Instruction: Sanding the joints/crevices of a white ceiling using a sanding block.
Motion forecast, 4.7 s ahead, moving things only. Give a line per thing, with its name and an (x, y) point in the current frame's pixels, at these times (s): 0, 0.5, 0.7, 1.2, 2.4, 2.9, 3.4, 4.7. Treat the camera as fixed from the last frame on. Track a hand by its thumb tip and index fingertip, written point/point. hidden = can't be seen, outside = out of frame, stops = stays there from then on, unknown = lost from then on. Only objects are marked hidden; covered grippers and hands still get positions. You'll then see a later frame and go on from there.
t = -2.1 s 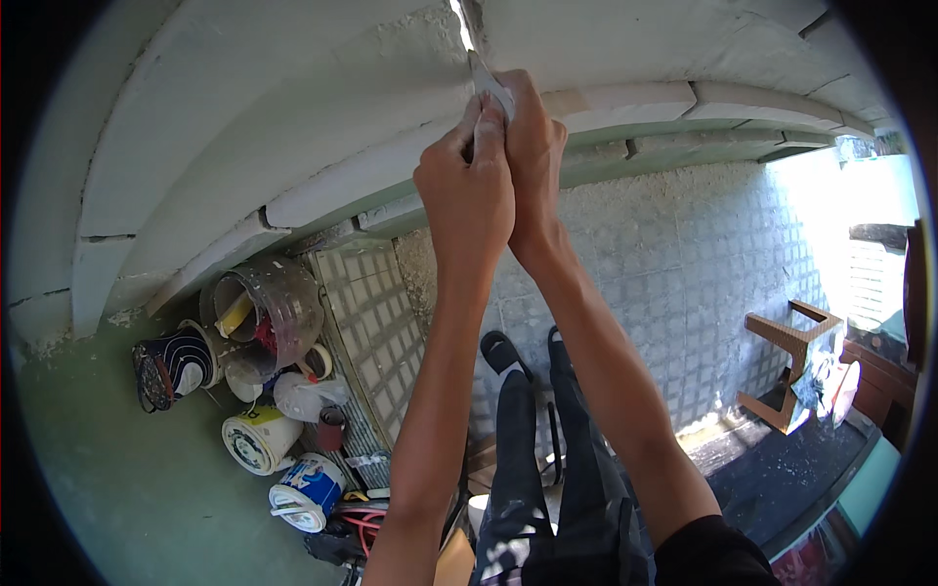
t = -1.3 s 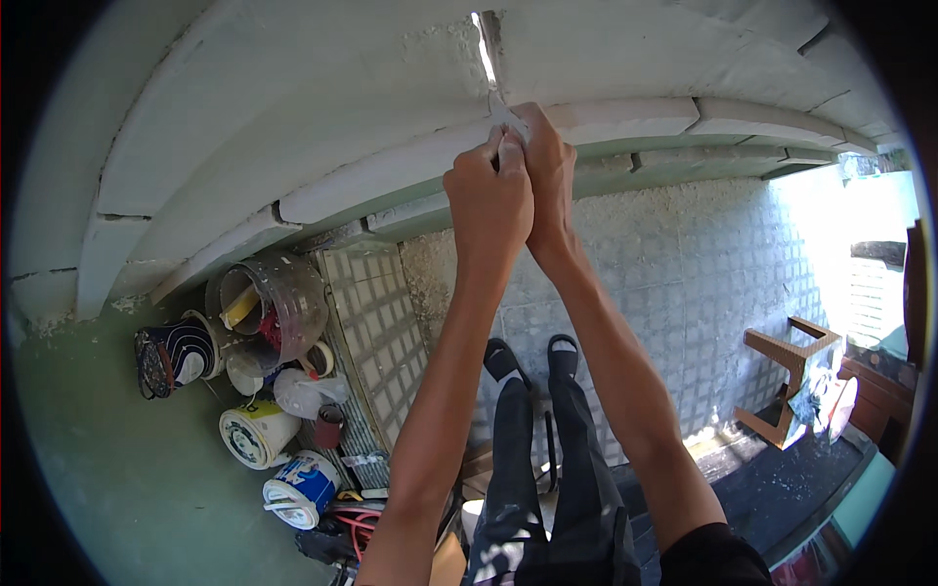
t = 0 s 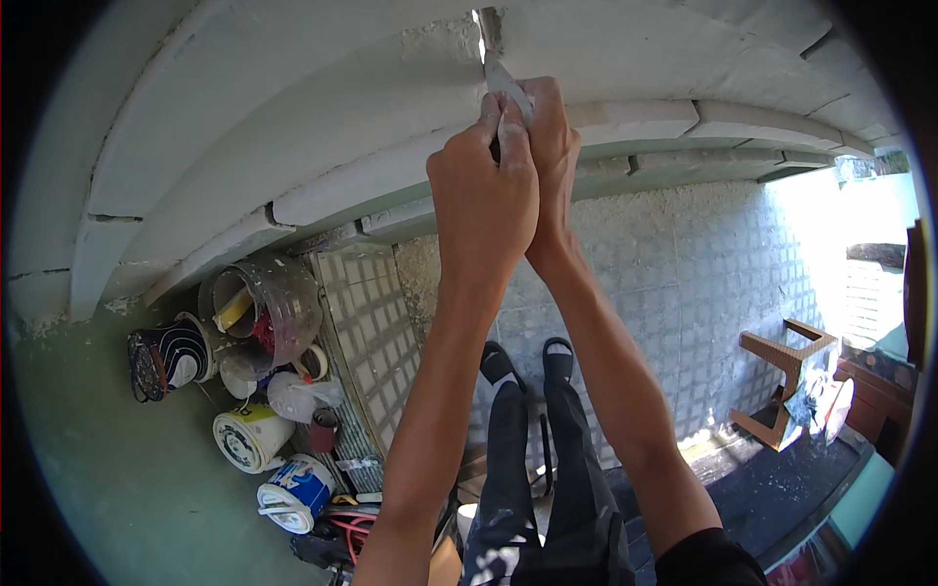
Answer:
small folded sandpaper strip: (506, 85) (508, 90) (508, 94) (502, 118) (511, 128) (512, 115) (515, 92) (592, 507)
left hand: (512, 119)/(510, 130) (522, 126)/(506, 105) (523, 129)/(501, 104) (523, 148)/(490, 124) (533, 159)/(503, 131) (536, 152)/(500, 117) (544, 130)/(502, 108) (538, 488)/(541, 462)
right hand: (491, 119)/(517, 121) (489, 126)/(523, 126) (482, 122)/(520, 122) (502, 118)/(525, 132) (512, 131)/(528, 134) (508, 133)/(528, 135) (504, 108)/(524, 105) (580, 500)/(578, 492)

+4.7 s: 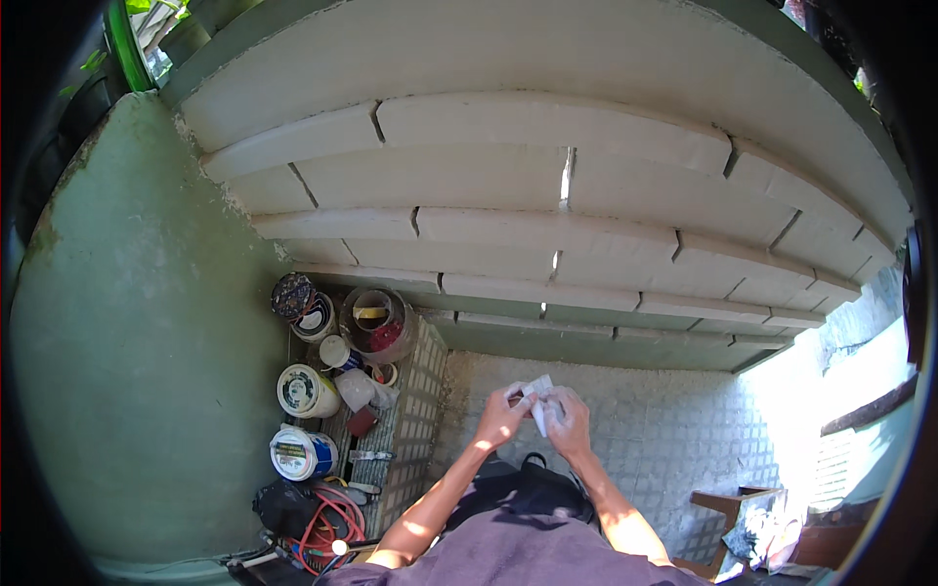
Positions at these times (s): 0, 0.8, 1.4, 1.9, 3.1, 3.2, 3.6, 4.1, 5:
small folded sandpaper strip: (553, 412) hidden hidden hidden hidden hidden (391, 251) (434, 364) (496, 405)
curled white sandpaper sheet: (538, 398) (545, 372) (533, 383) (446, 340) (385, 224) (382, 230) (255, 186) (294, 133) (408, 114)
left hand: (532, 396)/(534, 395) (541, 378)/(534, 357) (519, 393)/(525, 388) (431, 352)/(431, 340) (378, 262)/(373, 232) (371, 260)/(365, 227) (253, 205)/(249, 171) (280, 151)/(285, 128) (416, 126)/(423, 105)
right hand: (548, 404)/(548, 397) (565, 374)/(564, 361) (548, 388)/(549, 373) (462, 345)/(454, 332) (385, 238)/(379, 220) (379, 238)/(375, 221) (381, 258)/(384, 229) (431, 373)/(426, 355) (491, 413)/(492, 394)

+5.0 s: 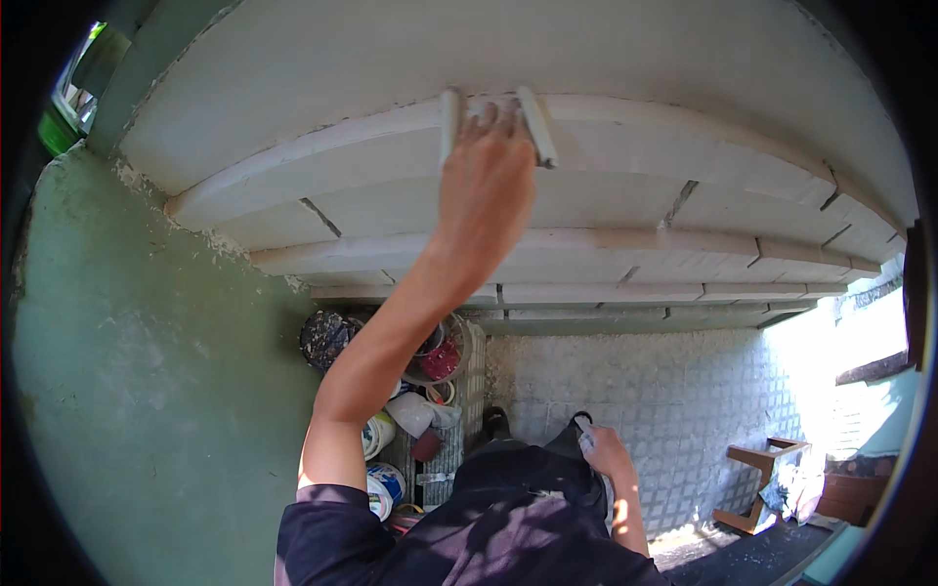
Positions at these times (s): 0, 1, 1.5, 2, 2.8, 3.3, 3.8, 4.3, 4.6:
small folded sandpaper strip: (585, 431) (665, 449) (663, 435) (673, 409) (677, 407) (689, 408) (687, 424) (725, 383) (721, 383)
curled white sandpaper sheet: (494, 125) (591, 119) (578, 117) (647, 71) (748, 65) outside (783, 94) (587, 39) (792, 122)
left hand: (513, 147)/(517, 111) (603, 149)/(604, 154) (604, 148)/(598, 153) (687, 82)/(636, 40) (755, 101)/(751, 52) (620, 40)/(596, 48) (782, 128)/(790, 89) (642, 84)/(612, 56) (808, 158)/(793, 130)
right hand: (582, 441)/(577, 419) (656, 447)/(653, 428) (657, 435)/(654, 414) (671, 417)/(668, 395) (676, 417)/(675, 396) (683, 416)/(685, 394) (681, 429)/(683, 408) (725, 394)/(720, 376) (720, 392)/(716, 373)

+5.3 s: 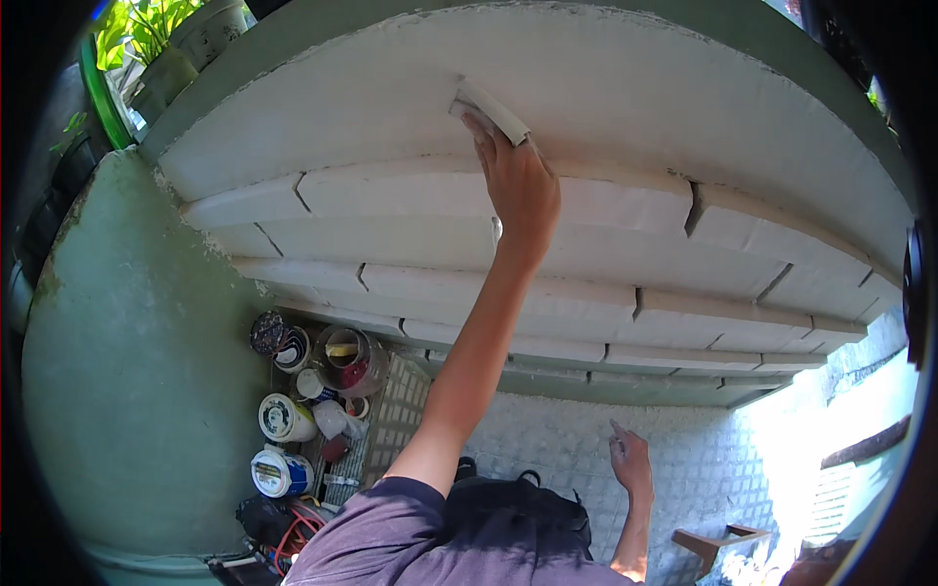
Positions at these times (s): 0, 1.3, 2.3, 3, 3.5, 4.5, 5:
small folded sandpaper strip: (617, 434) hidden (472, 338) (417, 414) (405, 449) (400, 464) (399, 463)
curled white sandpaper sheet: (490, 114) (550, 214) (563, 107) (582, 107) (703, 95) (579, 132) (606, 129)
left hand: (526, 144)/(511, 128) (531, 270)/(530, 218) (475, 362)/(479, 332) (416, 422)/(418, 411) (409, 454)/(411, 451) (404, 467)/(408, 465) (399, 465)/(401, 462)
right hand: (615, 442)/(613, 425) (554, 248)/(561, 220) (549, 142)/(551, 94) (588, 131)/(603, 108) (661, 105)/(688, 84) (593, 161)/(557, 128) (632, 151)/(605, 136)

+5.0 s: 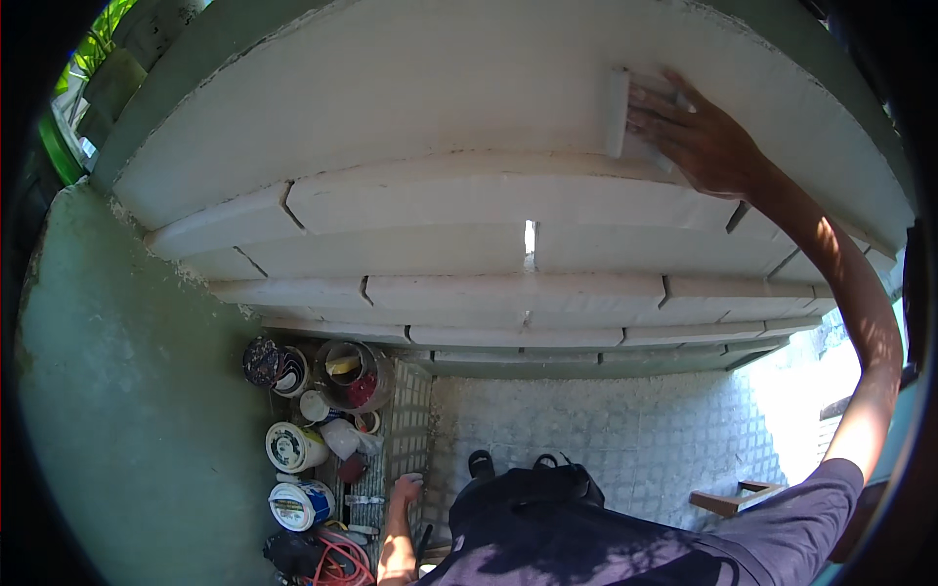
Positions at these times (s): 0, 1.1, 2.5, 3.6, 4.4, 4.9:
small folded sandpaper strip: (416, 478) (444, 477) (430, 469) (441, 485) (443, 475) (443, 478)
curled white sandpaper sheet: (640, 117) (533, 104) (505, 99) (493, 84) (614, 118) (671, 128)
left hand: (417, 480)/(417, 476) (460, 484)/(460, 481) (439, 473)/(443, 467) (451, 484)/(451, 486) (448, 471)/(452, 474) (449, 471)/(452, 471)
right hand: (669, 143)/(640, 126) (568, 136)/(536, 121) (542, 131)/(499, 115) (532, 112)/(471, 89) (642, 147)/(600, 116) (691, 153)/(660, 127)

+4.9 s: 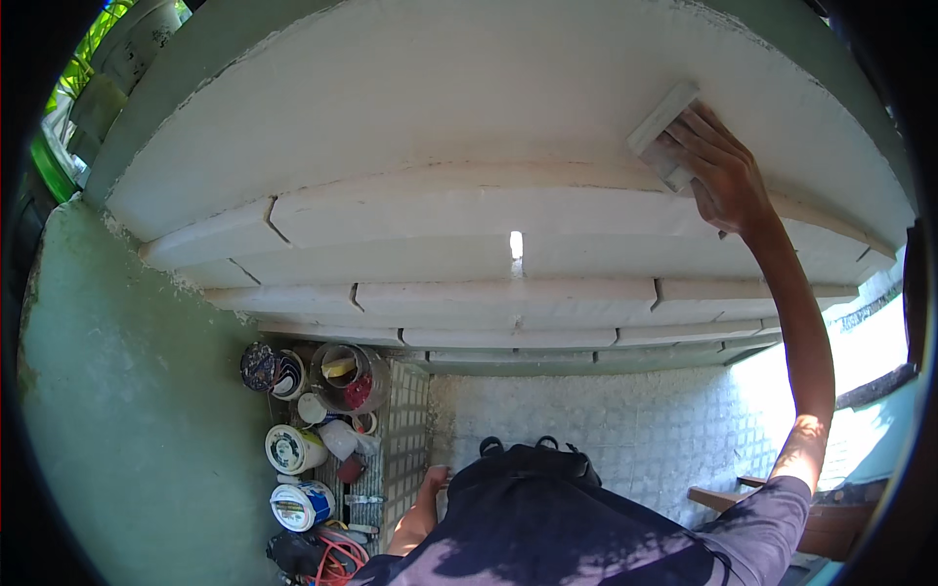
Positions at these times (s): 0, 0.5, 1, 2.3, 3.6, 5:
small folded sandpaper strip: (446, 473) (447, 449) hidden hidden hidden hidden
curled white sandpaper sheet: (671, 136) (713, 177) (602, 170) (654, 132) (784, 137) (748, 176)
left hand: (451, 467)/(454, 467) (449, 444)/(454, 450) (454, 470)/(451, 466) (451, 468)/(450, 468) (447, 448)/(448, 451) (495, 454)/(491, 452)
right hand: (692, 162)/(660, 135) (709, 220)/(700, 190) (615, 207)/(610, 195) (648, 165)/(641, 135) (766, 163)/(777, 143) (757, 201)/(750, 176)

